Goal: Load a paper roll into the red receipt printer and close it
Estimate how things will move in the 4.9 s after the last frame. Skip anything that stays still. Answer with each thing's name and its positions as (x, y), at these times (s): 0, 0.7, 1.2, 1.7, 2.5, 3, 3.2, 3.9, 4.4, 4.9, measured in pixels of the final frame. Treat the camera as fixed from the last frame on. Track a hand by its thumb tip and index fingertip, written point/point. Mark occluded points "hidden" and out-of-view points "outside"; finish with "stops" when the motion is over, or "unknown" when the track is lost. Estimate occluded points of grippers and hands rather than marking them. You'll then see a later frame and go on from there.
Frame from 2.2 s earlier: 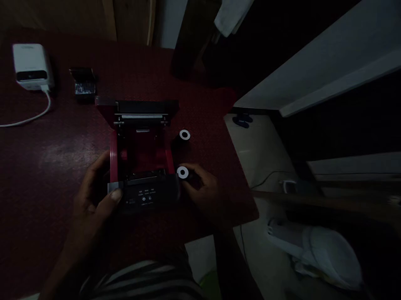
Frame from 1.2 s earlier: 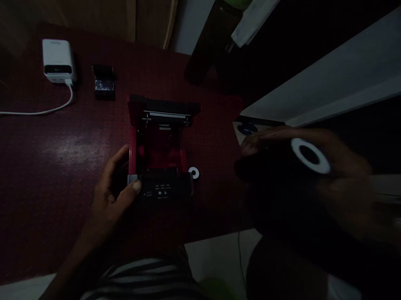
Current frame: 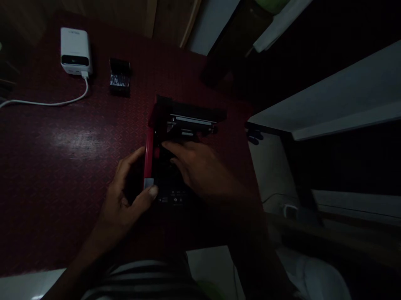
black paper roll with thin white rim: (172, 156) (180, 167) hidden hidden hidden (177, 170) (177, 170) (172, 156) (173, 157) (226, 136)
left hand: (156, 182)/(145, 147) (156, 89)/(159, 80) (166, 150)/(147, 118) (166, 162)/(153, 135) (155, 174)/(145, 142) (155, 173)/(146, 143) (153, 174)/(144, 143) (156, 181)/(144, 143) (156, 182)/(144, 145) (158, 178)/(145, 143)
right hand: (178, 159)/(155, 154) (189, 181)/(173, 184) (191, 192)/(172, 190) (188, 187)/(178, 178) (205, 186)/(216, 166) (201, 185)/(213, 165) (204, 184)/(210, 165) (172, 155)/(160, 150) (175, 164)/(164, 156) (218, 139)/(227, 132)

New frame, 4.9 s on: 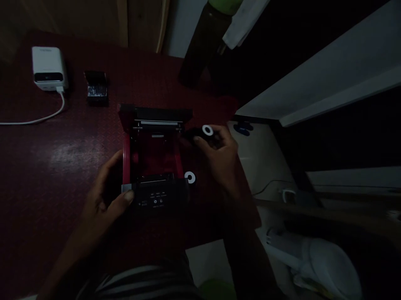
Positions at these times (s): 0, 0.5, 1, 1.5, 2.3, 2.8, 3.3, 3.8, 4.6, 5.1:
red and black receipt printer: (154, 162) (154, 162) (154, 162) (154, 162) (154, 162) (154, 162) (154, 162) (154, 168) stops
black paper roll with thin white rim: (202, 133) (188, 143) stops
black paper roll with thick white rim: (189, 178) (189, 178) (191, 175) (150, 162) (148, 164) (152, 168) (152, 169) hidden hidden hidden
left hand: (136, 183)/(123, 151) (136, 183)/(122, 151) (136, 184)/(122, 151) (135, 188)/(124, 152) (136, 186)/(125, 151) (129, 176)/(124, 151) (103, 101)/(120, 106) (132, 163)/(118, 129) (132, 183)/(125, 152) (131, 182)/(124, 153)
right hand: (196, 137)/(204, 130) (189, 154)/(197, 138) (190, 180)/(187, 169) (159, 164)/(148, 162) (150, 171)/(135, 171) (161, 176)/(155, 190) (167, 182)/(155, 199) (166, 190)/(154, 195) (177, 194)/(165, 186) (185, 193)/(191, 172)

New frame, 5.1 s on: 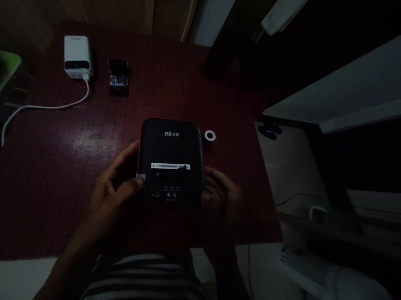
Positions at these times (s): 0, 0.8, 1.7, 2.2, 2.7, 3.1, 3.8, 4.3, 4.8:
red and black receipt printer: (171, 163) (172, 152) stops
black paper roll with thin white rim: (207, 138) (207, 138) (207, 138) (207, 138) (207, 138) (207, 138) (168, 153) (170, 154) (168, 159)
black paper roll with thick white rim: hidden (170, 155) (188, 161) (212, 174) (205, 174) stops
left hand: (146, 172)/(140, 143) (149, 183)/(140, 143) (150, 183)/(140, 144) (148, 180)/(137, 144) (151, 180)/(137, 144) (149, 180)/(138, 144) (151, 183)/(140, 145) (150, 182)/(141, 144) (141, 178)/(139, 146)
right hand: (199, 190)/(208, 170) (178, 156)/(163, 154) (192, 167)/(184, 157) (205, 178)/(207, 167) (220, 178)/(224, 159) (201, 142)/(201, 133) (178, 157)/(161, 150) (174, 157)/(160, 159) (175, 179)/(161, 173)

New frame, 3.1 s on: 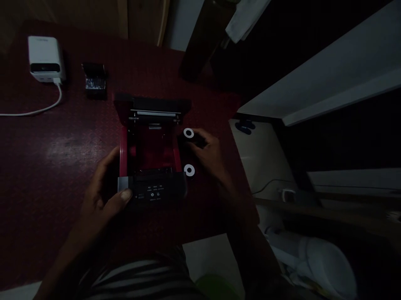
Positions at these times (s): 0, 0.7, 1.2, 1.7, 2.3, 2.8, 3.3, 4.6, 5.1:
black paper roll with thin white rim: (187, 137) (149, 154) (152, 155) (147, 160) (152, 163) hidden hidden (149, 152) (146, 151)
left hand: (131, 182)/(118, 148) (132, 185)/(121, 149) (132, 184)/(121, 148) (122, 182)/(119, 149) (126, 123)/(125, 135) (135, 160)/(126, 134) (128, 177)/(121, 143) (124, 178)/(120, 145) (125, 180)/(120, 146)
right hand: (182, 141)/(181, 133) (159, 157)/(143, 152) (156, 158)/(143, 161) (156, 179)/(142, 174) (165, 184)/(150, 185) (162, 186)/(151, 179) (179, 183)/(169, 166) (153, 152)/(142, 151) (150, 155)/(141, 147)

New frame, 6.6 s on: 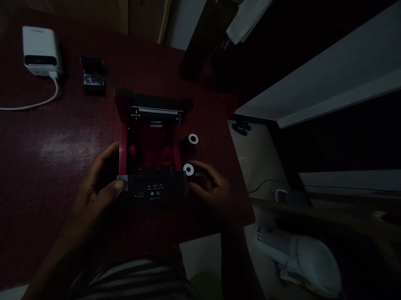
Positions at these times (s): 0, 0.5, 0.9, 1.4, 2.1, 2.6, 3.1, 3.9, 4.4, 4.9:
red and black receipt printer: (152, 153) (152, 153) (152, 153) (152, 153) (152, 153) (152, 153) (151, 161) (151, 162) (154, 161) (152, 150)
black paper roll with thick white rim: (187, 171) (201, 176) (147, 155) (152, 154) (149, 159) stops
left hand: (127, 171)/(119, 144) (124, 173)/(120, 144) (124, 176)/(119, 143) (124, 175)/(119, 143) (125, 175)/(120, 144) (104, 98)/(119, 92) (132, 160)/(120, 133) (128, 176)/(121, 142) (128, 172)/(122, 140) (128, 181)/(119, 143)
right hand: (189, 178)/(189, 162) (193, 177)/(180, 155) (154, 154)/(145, 157) (152, 154)/(142, 158) (145, 172)/(136, 180) (158, 175)/(149, 182) (162, 183)/(152, 181) (182, 187)/(193, 163) (179, 187)/(181, 164) (178, 164)/(165, 153)

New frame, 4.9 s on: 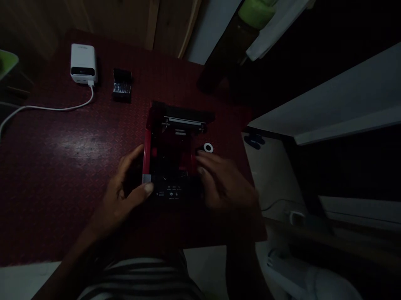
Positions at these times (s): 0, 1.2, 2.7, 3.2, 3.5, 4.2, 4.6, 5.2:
red and black receipt printer: (175, 154) (175, 154) (175, 154) (175, 154) (175, 154) (175, 161) (172, 162) (173, 164)
black paper roll with thin white rim: (206, 150) (206, 150) (170, 155) (172, 159) (170, 155) hidden hidden hidden
black paper roll with thick white rim: (173, 162) (210, 184) hidden hidden hidden hidden hidden hidden
left hand: (152, 180)/(145, 145) (156, 184)/(142, 146) (157, 187)/(145, 145) (158, 187)/(145, 144) (155, 184)/(145, 145) (160, 149)/(150, 128) (158, 161)/(149, 136) (151, 174)/(144, 145)
right hand: (198, 169)/(187, 158) (206, 187)/(204, 174) (174, 159)/(165, 153) (171, 160)/(158, 156) (180, 164)/(156, 159) (187, 189)/(170, 182) (181, 187)/(171, 180) (192, 190)/(212, 164)

